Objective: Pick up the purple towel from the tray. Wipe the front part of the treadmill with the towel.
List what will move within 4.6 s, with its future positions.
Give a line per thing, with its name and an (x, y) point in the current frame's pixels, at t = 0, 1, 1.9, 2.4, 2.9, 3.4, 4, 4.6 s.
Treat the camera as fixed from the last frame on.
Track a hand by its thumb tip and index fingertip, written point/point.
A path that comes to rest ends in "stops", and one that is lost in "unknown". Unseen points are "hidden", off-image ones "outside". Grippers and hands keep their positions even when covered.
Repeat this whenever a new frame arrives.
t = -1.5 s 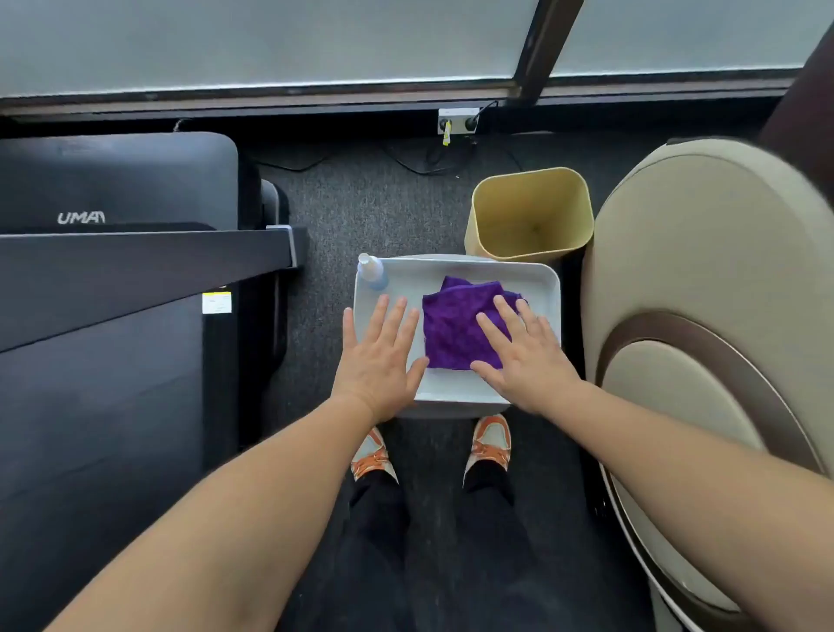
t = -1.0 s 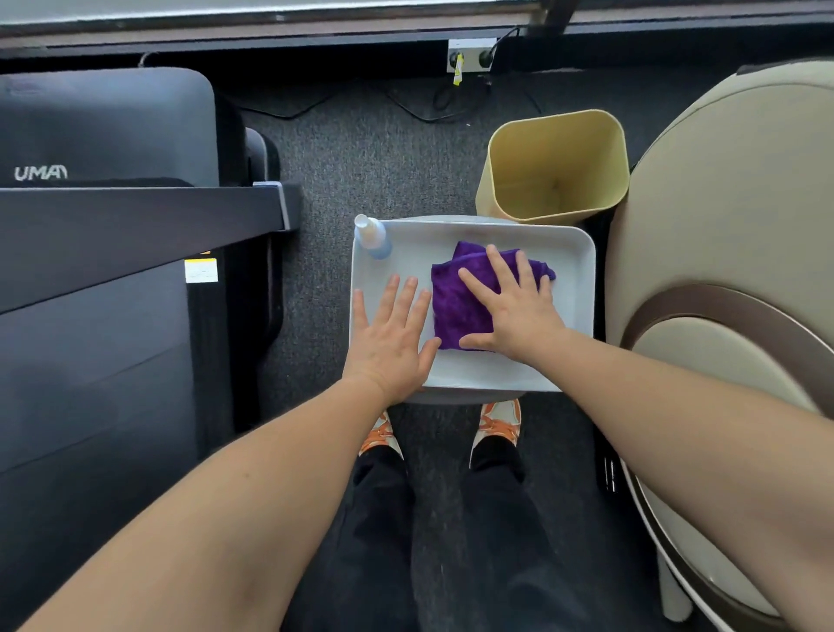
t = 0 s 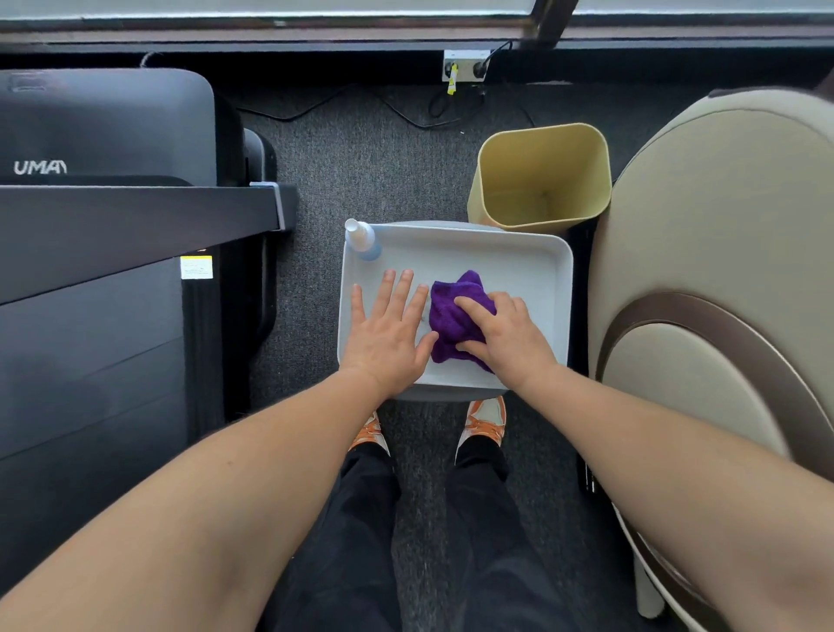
purple towel: (461, 318) (410, 564) outside outside outside outside outside outside
left hand: (433, 329)/(419, 280) outside/(316, 582) outside outside outside outside outside outside
right hand: (459, 340)/(463, 294) (452, 596)/(420, 555) outside outside outside outside outside outside

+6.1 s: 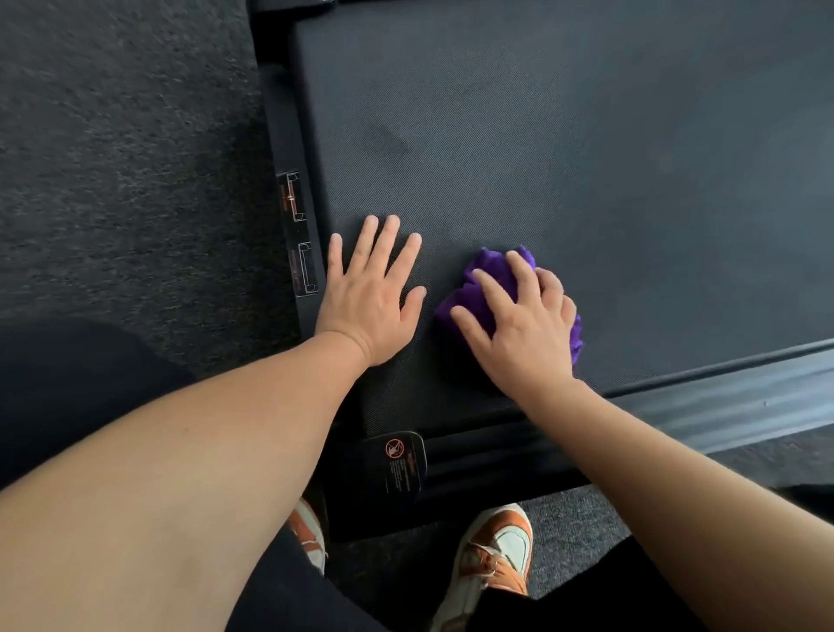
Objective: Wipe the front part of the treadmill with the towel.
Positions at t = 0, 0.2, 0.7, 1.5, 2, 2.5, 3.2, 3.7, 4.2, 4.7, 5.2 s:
purple towel: (506, 305) (498, 333) (557, 307) (559, 318) (613, 294) (651, 305) (611, 312) (687, 318) (711, 298) (737, 273) (768, 285)
left hand: (417, 287)/(408, 236) (418, 287)/(408, 235) (479, 285)/(482, 232) (484, 291)/(495, 248) (481, 293)/(492, 250) (482, 295)/(493, 253) (489, 300)/(491, 255) (638, 291)/(655, 204) (632, 313)/(671, 197) (640, 313)/(672, 196) (639, 313)/(669, 199)
right hand: (458, 308)/(479, 276) (458, 353)/(480, 316) (519, 301)/(542, 275) (522, 313)/(548, 290) (577, 264)/(604, 251) (630, 289)/(661, 277) (565, 305)/(589, 279) (686, 293)/(711, 293) (687, 290)/(715, 269) (718, 250)/(736, 233) (761, 263)/(778, 256)

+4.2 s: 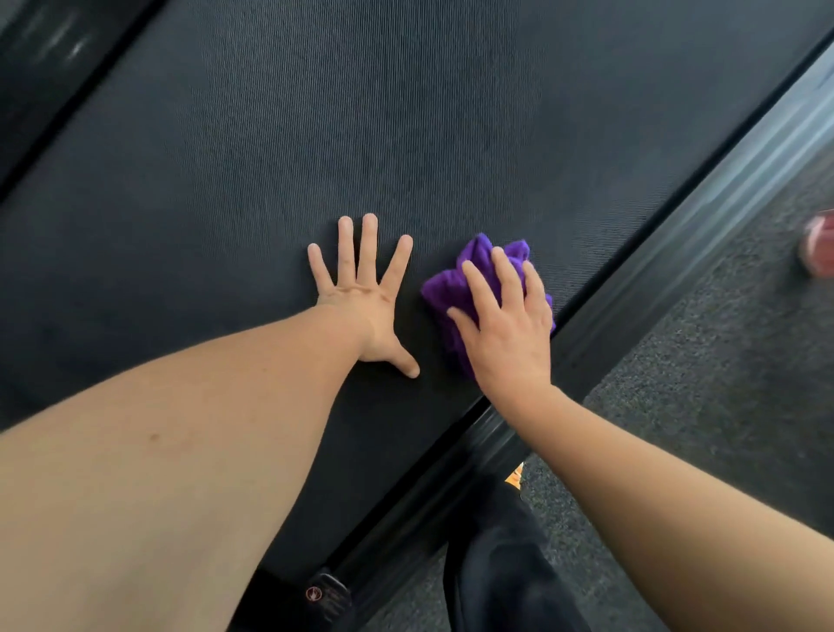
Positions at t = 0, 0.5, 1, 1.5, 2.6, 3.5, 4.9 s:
purple towel: (485, 302) (493, 265) (531, 249) (521, 258) (554, 239) (599, 201) (671, 89)
left hand: (423, 369)/(394, 230) (427, 370)/(395, 229) (426, 371)/(395, 231) (428, 369)/(394, 230) (524, 279)/(506, 115) (522, 273)/(499, 113) (510, 267)/(493, 119)
right hand: (461, 309)/(477, 267) (464, 257)/(476, 219) (513, 236)/(530, 207) (502, 259)/(512, 228) (537, 239)/(559, 209) (594, 190)/(614, 165) (661, 64)/(697, 40)

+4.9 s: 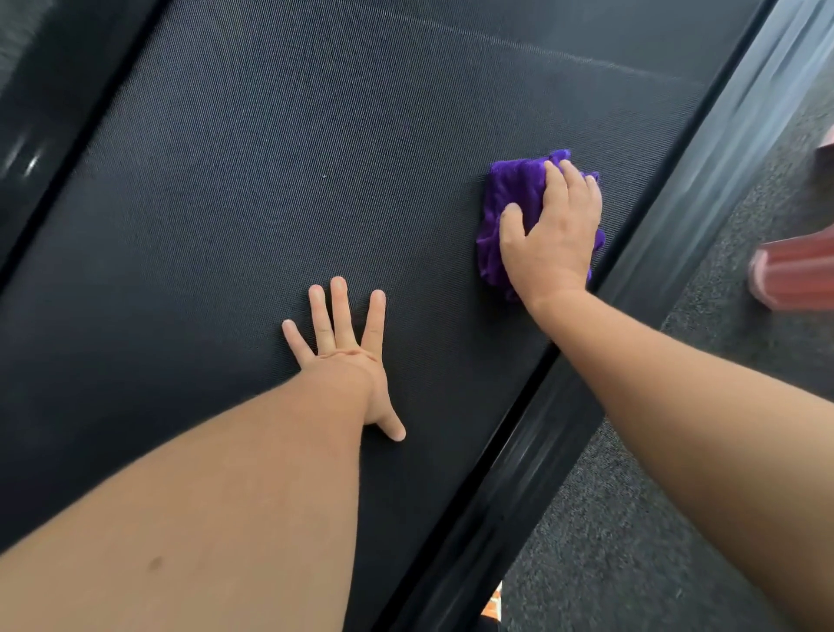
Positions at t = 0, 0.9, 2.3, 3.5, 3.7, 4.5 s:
purple towel: (534, 222) (520, 279) (467, 301) (462, 301) (427, 238) (368, 223)
left hand: (408, 434)/(361, 291) (405, 435)/(360, 291) (404, 433)/(361, 291) (263, 277)/(218, 228) stops
right hand: (514, 207)/(549, 171) (521, 274)/(533, 235) (449, 303)/(446, 270) (444, 288)/(449, 252) (417, 210)/(426, 185) (354, 202)/(356, 169)

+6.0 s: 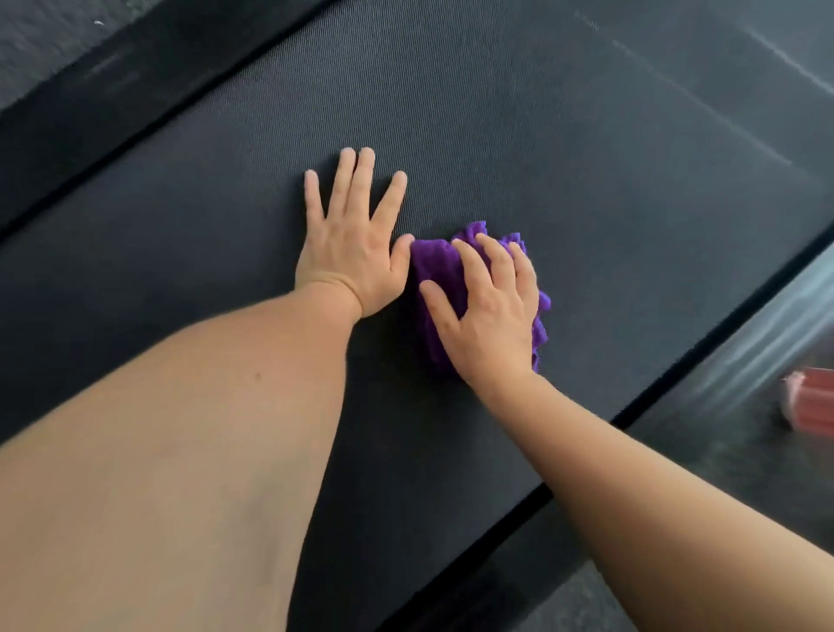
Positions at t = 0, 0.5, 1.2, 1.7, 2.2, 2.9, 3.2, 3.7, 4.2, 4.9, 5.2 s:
purple towel: (474, 297) (405, 388) (379, 339) (298, 405) (195, 353) (151, 288) (207, 341) (115, 304) (46, 317) outside (68, 446)
left hand: (405, 233)/(393, 171) (306, 379)/(284, 314) (227, 401)/(183, 341) (230, 405)/(186, 341) (130, 399)/(66, 349) (118, 405)/(74, 350) (123, 404)/(74, 349) (119, 404)/(77, 350) outside outside outside
right hand: (430, 281)/(464, 244) (370, 377)/(397, 329) (349, 313)/(367, 279) (281, 408)/(279, 366) (146, 364)/(147, 316) (93, 273)/(106, 233) (182, 330)/(180, 297) (70, 303)/(74, 267) outside outside (36, 457)/(33, 415)

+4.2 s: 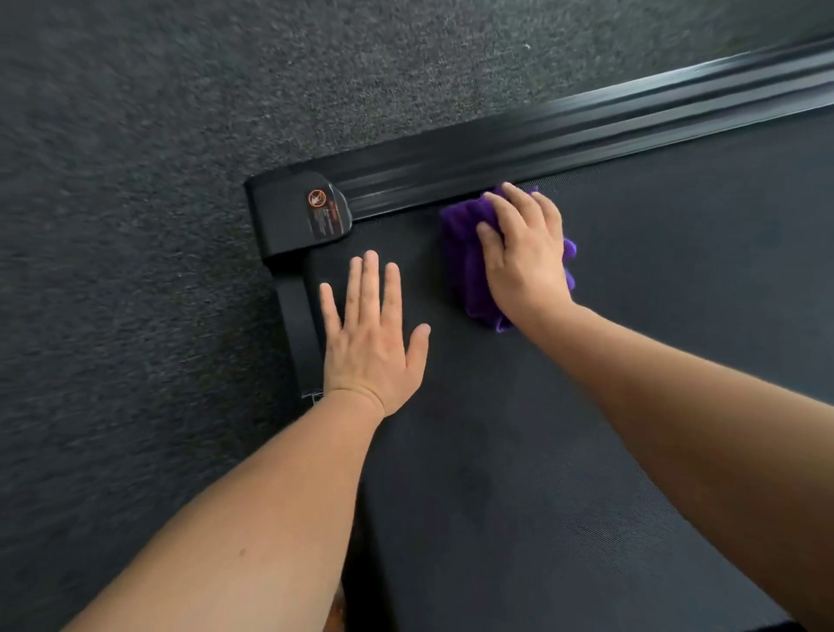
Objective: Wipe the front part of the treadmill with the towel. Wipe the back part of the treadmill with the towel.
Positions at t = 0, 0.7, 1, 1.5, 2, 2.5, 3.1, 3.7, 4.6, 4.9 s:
purple towel: (502, 258) (457, 274) (477, 362) (484, 401) (461, 560) outside hidden hidden hidden hidden
left hand: (419, 323)/(382, 265) (399, 328)/(380, 272) (393, 330)/(379, 272) (451, 402)/(433, 381) (417, 489)/(387, 411) outside unknown
right hand: (484, 224)/(489, 199) (428, 242)/(439, 220) (452, 360)/(453, 326) (494, 370)/(516, 339) (496, 553)/(529, 469) unknown

